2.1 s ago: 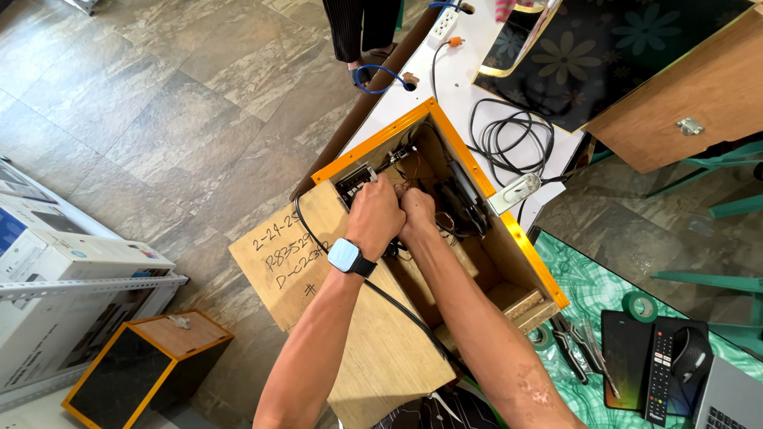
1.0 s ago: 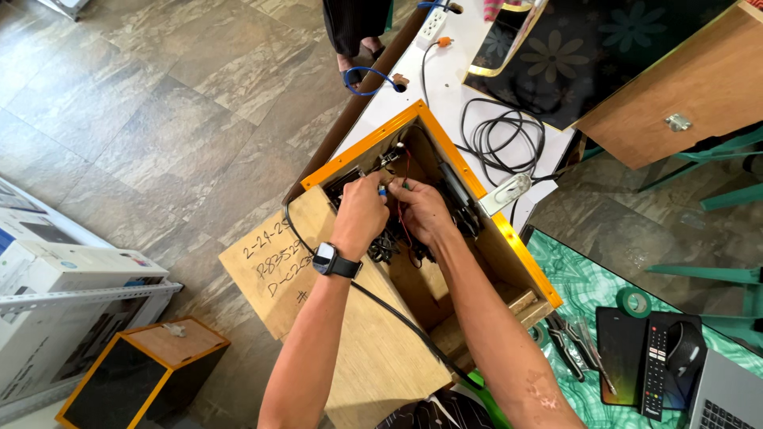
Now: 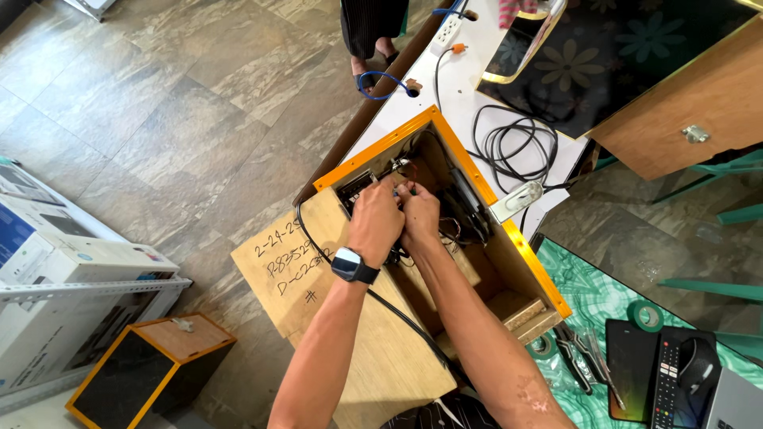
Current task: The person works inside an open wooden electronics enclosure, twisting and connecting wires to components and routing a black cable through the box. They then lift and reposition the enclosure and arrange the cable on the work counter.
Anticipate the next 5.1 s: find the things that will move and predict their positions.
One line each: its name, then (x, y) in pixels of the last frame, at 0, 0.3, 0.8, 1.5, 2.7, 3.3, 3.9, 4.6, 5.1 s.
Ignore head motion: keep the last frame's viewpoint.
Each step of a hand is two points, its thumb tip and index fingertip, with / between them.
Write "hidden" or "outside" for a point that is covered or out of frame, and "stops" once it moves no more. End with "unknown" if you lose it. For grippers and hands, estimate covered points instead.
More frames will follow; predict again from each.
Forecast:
small white and blue switch with wires: (397, 192) (396, 191) (393, 190) (398, 187) (407, 183) (411, 184) (412, 197) (374, 194) (387, 225)
left hand: (394, 200)/(398, 184) (391, 201)/(394, 185) (392, 197)/(387, 190) (398, 191)/(392, 172) (408, 191)/(405, 170) (410, 195)/(406, 171) (408, 204)/(410, 186) (373, 202)/(380, 186) (373, 234)/(389, 223)
right hand: (398, 184)/(398, 186) (401, 184)/(401, 189) (399, 183)/(398, 184) (438, 185)/(427, 185) (433, 193)/(431, 190) (423, 192)/(423, 186) (419, 198)/(421, 194) (436, 224)/(425, 218) (414, 198)/(410, 176)

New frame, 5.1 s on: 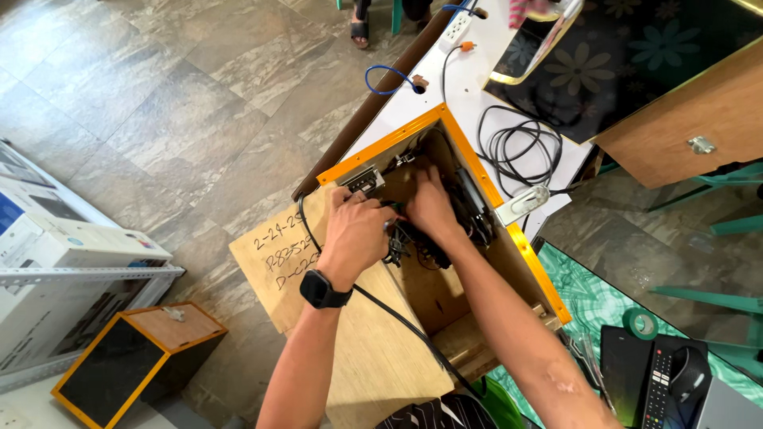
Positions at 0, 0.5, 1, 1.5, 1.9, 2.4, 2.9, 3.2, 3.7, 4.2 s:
small white and blue switch with wires: (391, 224) (390, 224) (391, 223) (418, 238) (419, 244) hidden hidden hidden hidden hidden
left hand: (376, 232)/(393, 222) (379, 229)/(393, 221) (383, 227)/(394, 219) (401, 243)/(411, 227) (400, 249)/(416, 240) (398, 227)/(411, 229) (410, 190)/(398, 188) (404, 188)/(397, 186) (412, 191)/(406, 178) (404, 175)/(404, 172)
right hand: (417, 197)/(415, 175) (418, 183)/(415, 174) (403, 184)/(401, 174) (422, 183)/(412, 179) (429, 183)/(421, 179) (435, 196)/(428, 187) (424, 224)/(417, 214) (422, 219)/(416, 210) (419, 203)/(416, 201) (415, 196)/(414, 192)

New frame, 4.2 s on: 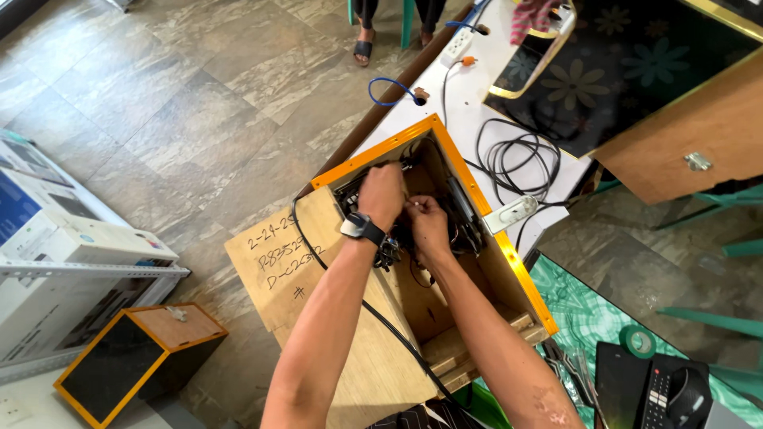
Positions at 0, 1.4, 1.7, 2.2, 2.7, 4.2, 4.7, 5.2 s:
right hand: (407, 203)/(407, 199) (399, 189)/(393, 188) (405, 187)/(394, 183) (406, 184)/(397, 181) (410, 183)/(403, 182) (410, 186)/(409, 175) (404, 192)/(405, 182) (404, 185)/(407, 175)

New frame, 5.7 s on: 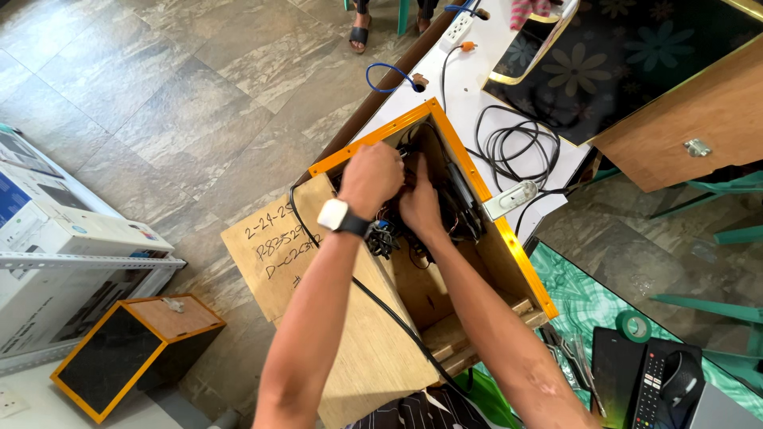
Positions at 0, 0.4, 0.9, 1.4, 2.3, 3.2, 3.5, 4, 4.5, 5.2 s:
small white and blue switch with wires: (381, 224) (381, 224) (392, 208) (407, 218) (400, 206) (400, 203) (402, 203) (401, 196) (412, 199) (406, 206)
left hand: (397, 162)/(394, 165) (374, 190)/(376, 180) (391, 226)/(394, 184) (405, 230)/(404, 216) (392, 200)/(395, 195) (389, 202)/(398, 192) (391, 202)/(394, 190) (392, 200)/(392, 185) (402, 204)/(406, 187) (398, 214)/(394, 176)
right hand: (405, 187)/(419, 152) (411, 211)/(417, 182) (441, 213)/(432, 200) (454, 226)/(443, 214) (445, 217)/(435, 187) (418, 225)/(419, 195) (424, 211)/(422, 200) (464, 183)/(448, 193) (414, 212)/(419, 175) (410, 219)/(409, 192)

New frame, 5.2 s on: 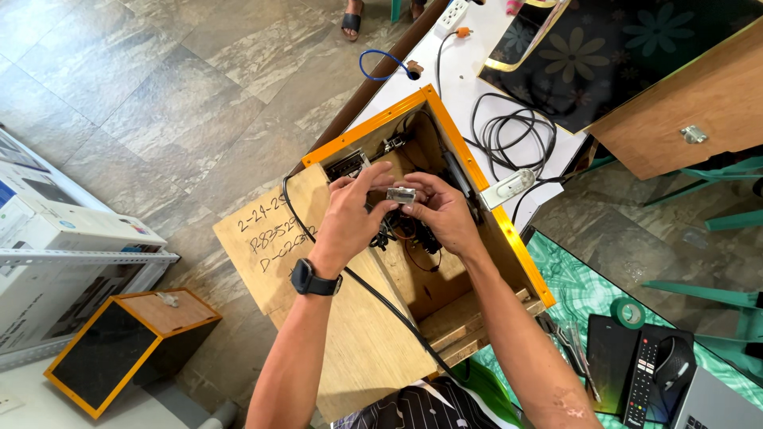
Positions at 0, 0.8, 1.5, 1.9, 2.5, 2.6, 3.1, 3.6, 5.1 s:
small white and blue switch with wires: (402, 195) (403, 195) (407, 192) (402, 194) (401, 197) (402, 196) (404, 194) (400, 182) (404, 158)
left hand: (393, 204)/(389, 164) (389, 206)/(390, 165) (396, 198)/(396, 181) (390, 194)/(394, 185) (390, 191)/(396, 184) (390, 192)/(394, 186) (390, 200)/(398, 195) (394, 197)/(393, 170) (375, 191)/(380, 162)
right hand: (406, 208)/(405, 181) (407, 209)/(405, 183) (403, 200)/(409, 180) (398, 209)/(407, 176) (394, 215)/(405, 179) (396, 213)/(405, 182) (407, 197)/(406, 189) (406, 192)/(402, 179) (404, 151)/(406, 135)

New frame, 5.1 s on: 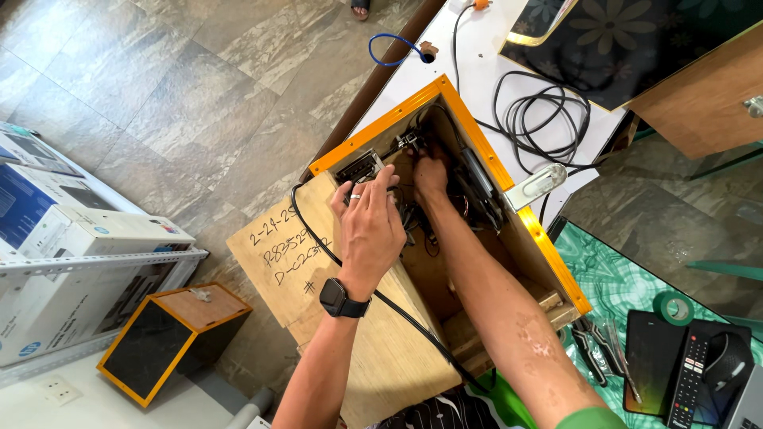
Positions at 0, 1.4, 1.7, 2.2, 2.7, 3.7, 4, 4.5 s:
left hand: (387, 199)/(391, 167) (376, 197)/(374, 142) (378, 168)/(378, 111) (375, 163)/(384, 107) (376, 157)/(382, 100) (363, 185)/(345, 141) (362, 179)/(344, 132) (349, 178)/(344, 135)
right hand: (419, 144)/(422, 126) (422, 131)/(433, 127) (425, 134)/(425, 126) (420, 131)/(423, 124) (419, 139)/(417, 123) (508, 177)/(517, 155) (418, 178)/(413, 148) (418, 151)/(421, 127)

